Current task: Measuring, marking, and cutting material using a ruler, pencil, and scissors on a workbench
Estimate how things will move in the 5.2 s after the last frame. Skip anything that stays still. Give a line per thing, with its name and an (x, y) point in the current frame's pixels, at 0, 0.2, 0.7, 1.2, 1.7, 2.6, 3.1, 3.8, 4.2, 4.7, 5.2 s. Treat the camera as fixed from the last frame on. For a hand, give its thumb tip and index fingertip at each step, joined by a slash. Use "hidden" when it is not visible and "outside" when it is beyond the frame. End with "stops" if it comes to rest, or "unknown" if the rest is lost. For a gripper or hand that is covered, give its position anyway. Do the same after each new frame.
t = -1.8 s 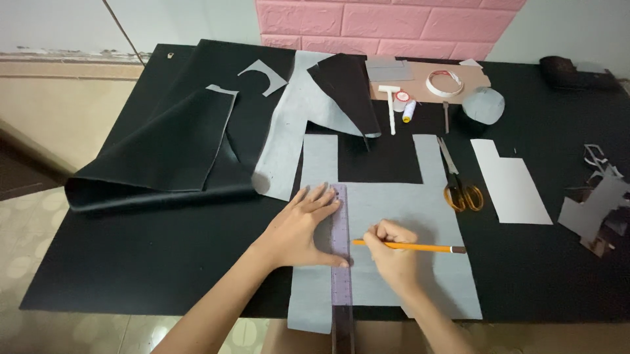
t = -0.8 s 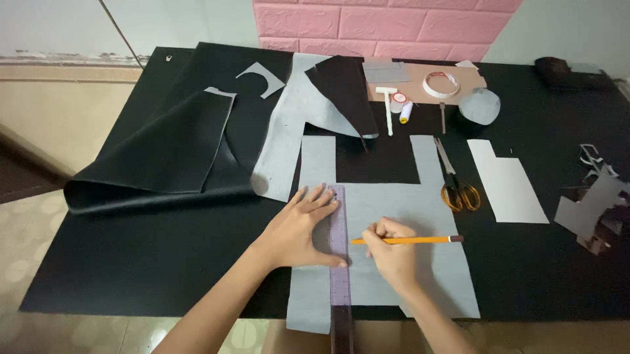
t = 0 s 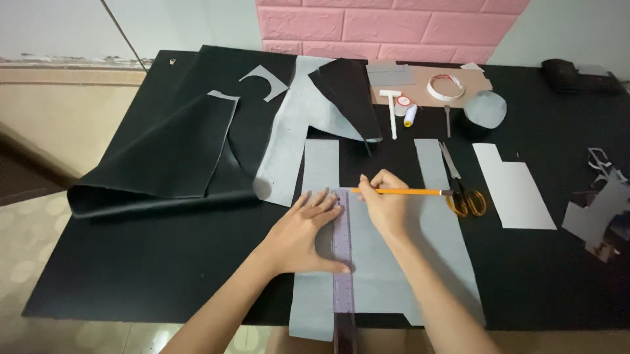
orange pencil: (402, 192) (399, 189) (398, 190) (399, 192) (449, 226) (434, 296) (409, 328) (429, 182) (429, 183) (430, 184) (440, 190)
purple transparent ruler: (343, 271) (343, 270) (343, 270) (344, 271) (351, 268) (316, 249) (296, 239) (346, 254) (365, 268) (387, 273) (388, 270)
large gray leather sheet with cutouts: (380, 251) (380, 251) (380, 251) (380, 251) (383, 252) (345, 242) (309, 244) (330, 235) stops
left hand: (348, 277)/(340, 209) (349, 277)/(339, 208) (348, 276)/(340, 208) (349, 276)/(340, 208) (348, 252)/(323, 202) (256, 178)/(266, 172) (316, 219)/(329, 192) (355, 233)/(351, 188) (375, 262)/(367, 204) (394, 274)/(382, 210) (395, 274)/(383, 208)
right hand: (362, 177)/(367, 192) (361, 180)/(366, 195) (361, 181)/(363, 195) (366, 181)/(365, 195) (421, 204)/(417, 192) (414, 253)/(408, 248) (378, 310)/(370, 304) (418, 145)/(398, 143) (418, 148)/(398, 144) (419, 149)/(393, 152) (433, 152)/(406, 150)

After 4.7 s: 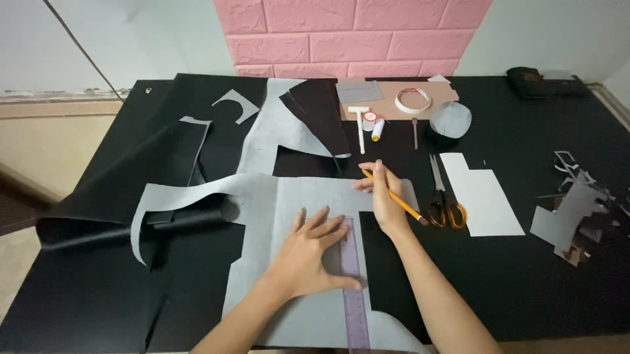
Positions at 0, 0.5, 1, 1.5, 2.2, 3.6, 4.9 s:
orange pencil: (395, 197) (405, 202) (407, 230) (406, 225) (403, 224) (403, 224) (419, 267)
right hand: (380, 163)/(359, 167) (394, 165)/(371, 164) (368, 210)/(375, 223) (369, 209)/(378, 230) (371, 210)/(373, 224) (370, 212)/(372, 225) (376, 259)/(393, 278)

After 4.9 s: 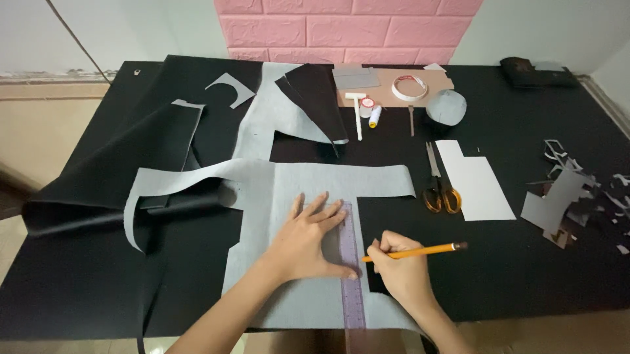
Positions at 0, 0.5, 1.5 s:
orange pencil: (414, 252) (400, 210) (378, 227)
purple transparent ruler: (350, 277) (351, 277) (260, 297)
large gray leather sheet with cutouts: (296, 238) (296, 238) (282, 260)
left hand: (354, 281)/(345, 207) (358, 280)/(346, 214) (272, 248)/(226, 209)
right hand: (372, 244)/(389, 262) (368, 200)/(371, 216) (370, 211)/(380, 213)

